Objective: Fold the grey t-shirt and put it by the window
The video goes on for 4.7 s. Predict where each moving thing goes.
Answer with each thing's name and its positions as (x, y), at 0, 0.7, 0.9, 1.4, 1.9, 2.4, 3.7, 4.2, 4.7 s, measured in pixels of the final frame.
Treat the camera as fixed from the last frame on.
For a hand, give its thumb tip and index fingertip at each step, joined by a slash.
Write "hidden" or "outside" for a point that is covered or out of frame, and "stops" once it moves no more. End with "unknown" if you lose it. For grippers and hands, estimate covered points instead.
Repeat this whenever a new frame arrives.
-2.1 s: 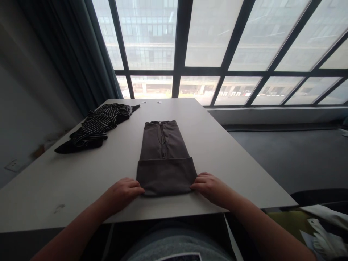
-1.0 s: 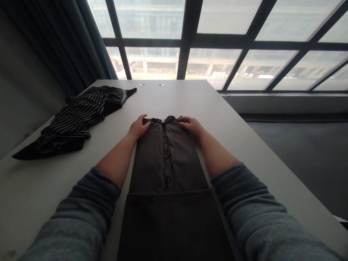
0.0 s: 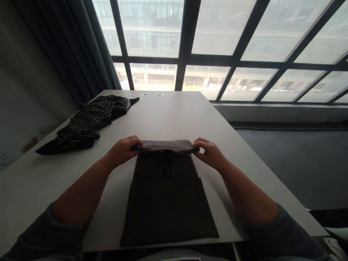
left hand: (140, 150)/(141, 149) (143, 155)/(146, 154) (151, 144)/(154, 142) (156, 148)/(155, 141) (147, 143)/(148, 136) (144, 147)/(145, 140) (137, 231)/(145, 204) (125, 232)/(140, 221) (121, 217)/(133, 209)
right hand: (193, 151)/(191, 151) (196, 159)/(189, 160) (183, 147)/(177, 142) (174, 148)/(174, 139) (178, 146)/(177, 138) (184, 162)/(181, 151) (207, 244)/(194, 220) (215, 224)/(199, 216) (215, 211)/(209, 205)

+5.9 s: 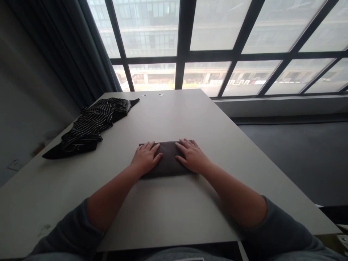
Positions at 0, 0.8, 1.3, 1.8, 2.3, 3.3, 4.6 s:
grey t-shirt: (169, 159) (167, 160) (173, 142) (202, 111) (204, 112) stops
left hand: (159, 152)/(158, 144) (149, 147)/(150, 144) (142, 140)/(143, 140) (144, 145)/(145, 145) (152, 149)/(154, 144) (152, 152)/(153, 145) (68, 150)/(67, 148)
right hand: (177, 154)/(176, 143) (181, 149)/(183, 145) (180, 126)/(181, 125) (214, 114)/(219, 114) (218, 116)/(222, 117) (202, 142)/(205, 136) (199, 151)/(201, 143)

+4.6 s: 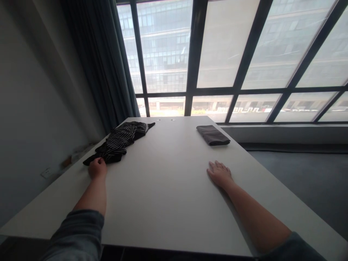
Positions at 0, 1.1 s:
black and white striped garment: (118, 141) (169, 162)
left hand: (102, 159)/(101, 158) (175, 184)/(172, 182)
right hand: (209, 170)/(211, 163) (187, 186)/(185, 179)

